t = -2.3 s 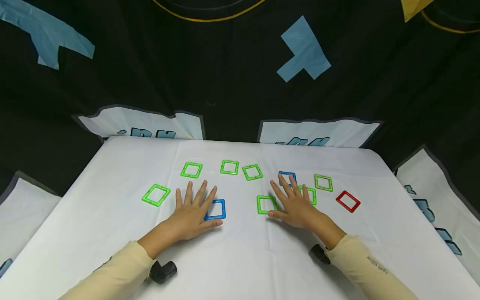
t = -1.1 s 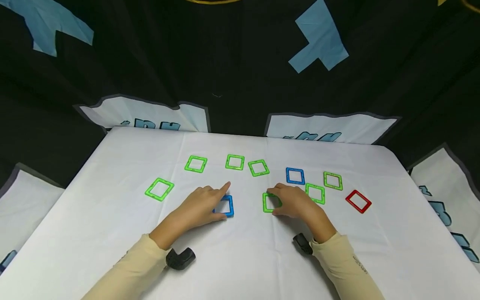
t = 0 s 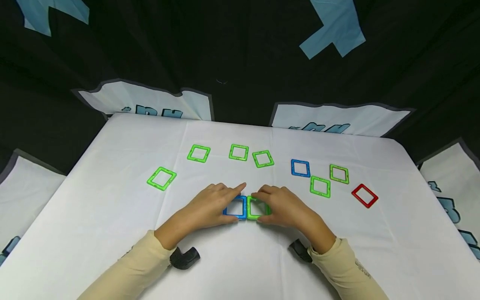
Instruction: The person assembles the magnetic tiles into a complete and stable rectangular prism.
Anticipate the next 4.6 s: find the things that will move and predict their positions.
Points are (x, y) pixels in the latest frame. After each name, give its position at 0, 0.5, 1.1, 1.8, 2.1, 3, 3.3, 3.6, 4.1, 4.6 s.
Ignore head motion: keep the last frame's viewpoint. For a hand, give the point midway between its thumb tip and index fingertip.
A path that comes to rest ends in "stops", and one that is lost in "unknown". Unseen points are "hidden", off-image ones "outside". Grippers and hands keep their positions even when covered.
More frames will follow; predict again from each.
green square magnetic tile: (161, 178) (161, 178) (161, 178) (161, 178) (162, 179) (173, 190) (194, 200) (208, 204) (219, 209) (221, 209)
left hand: (236, 202) (236, 206) (236, 210) (193, 191) (163, 181) (173, 190) (194, 201) (209, 203) (216, 210) (218, 211)

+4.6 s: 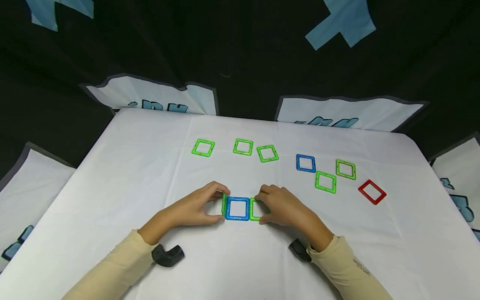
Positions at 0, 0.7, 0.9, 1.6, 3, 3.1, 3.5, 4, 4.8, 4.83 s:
green square magnetic tile: (224, 204) (221, 207) (219, 209) (217, 212) (221, 205) (221, 204) (222, 202) (221, 203) (217, 198) (217, 198)
green square magnetic tile: (203, 148) (203, 148) (203, 148) (202, 151) (236, 186) (235, 188) (233, 192) (232, 193) (225, 187) (225, 187)
right hand: (252, 210) (252, 212) (249, 210) (200, 155) (240, 185) (238, 187) (237, 191) (237, 192) (242, 177) (244, 172)

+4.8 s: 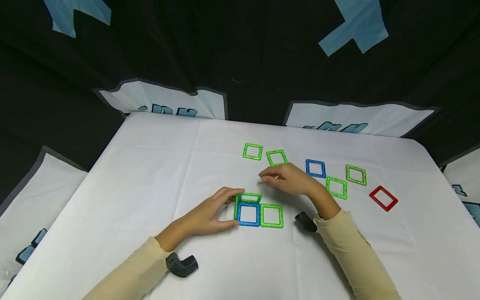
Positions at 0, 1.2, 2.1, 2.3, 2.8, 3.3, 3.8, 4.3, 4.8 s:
green square magnetic tile: (277, 158) (276, 164) (250, 199) stops
left hand: (236, 207) (236, 206) (232, 200) stops
right hand: (255, 177) (268, 163) (241, 201) (237, 204) (237, 200) (237, 199) (238, 199) (240, 194) (253, 154)

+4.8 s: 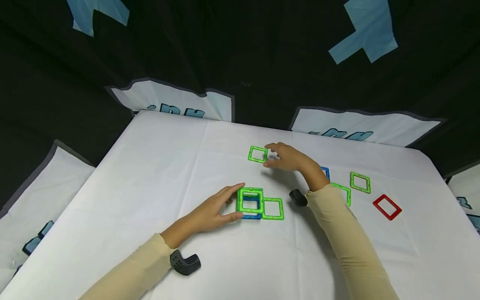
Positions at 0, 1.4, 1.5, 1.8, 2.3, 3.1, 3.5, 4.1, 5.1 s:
green square magnetic tile: (258, 154) (265, 213) (261, 218) (251, 222) (251, 221) (250, 215) stops
blue square magnetic tile: (323, 173) (323, 173) (323, 173) (323, 173) (323, 173) (323, 173) (323, 173) (320, 173) (276, 190)
right hand: (259, 156) (267, 211) (263, 215) (253, 220) (254, 222) (273, 188) (293, 163) (309, 173) (269, 191)

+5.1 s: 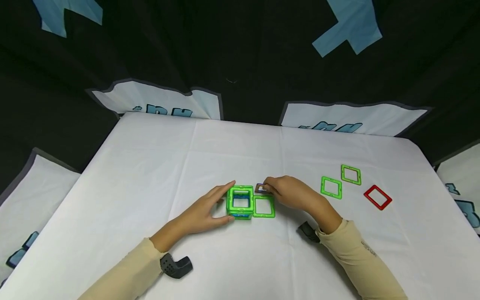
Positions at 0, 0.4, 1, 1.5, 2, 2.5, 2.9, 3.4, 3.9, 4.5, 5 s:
green square magnetic tile: (331, 187) (331, 187) (331, 187) (332, 187) (320, 183) (283, 191) (270, 197) (266, 197) stops
right hand: (259, 189) (255, 189) (262, 183) (320, 183) (310, 183) (273, 192) (260, 198) (256, 199) (256, 198) (277, 177) (337, 175)

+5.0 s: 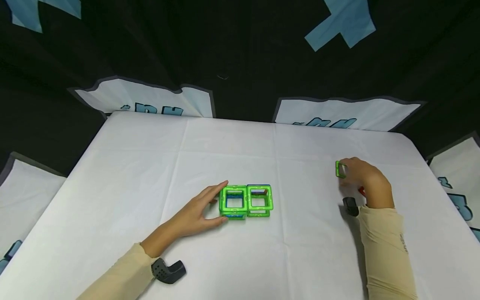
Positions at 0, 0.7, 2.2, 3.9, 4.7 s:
olive green square magnetic tile: (344, 170) (329, 175) (272, 195) stops
red square magnetic tile: (363, 191) (363, 191) (363, 191) hidden (291, 229)
right hand: (332, 173) (317, 174) (264, 190) unknown

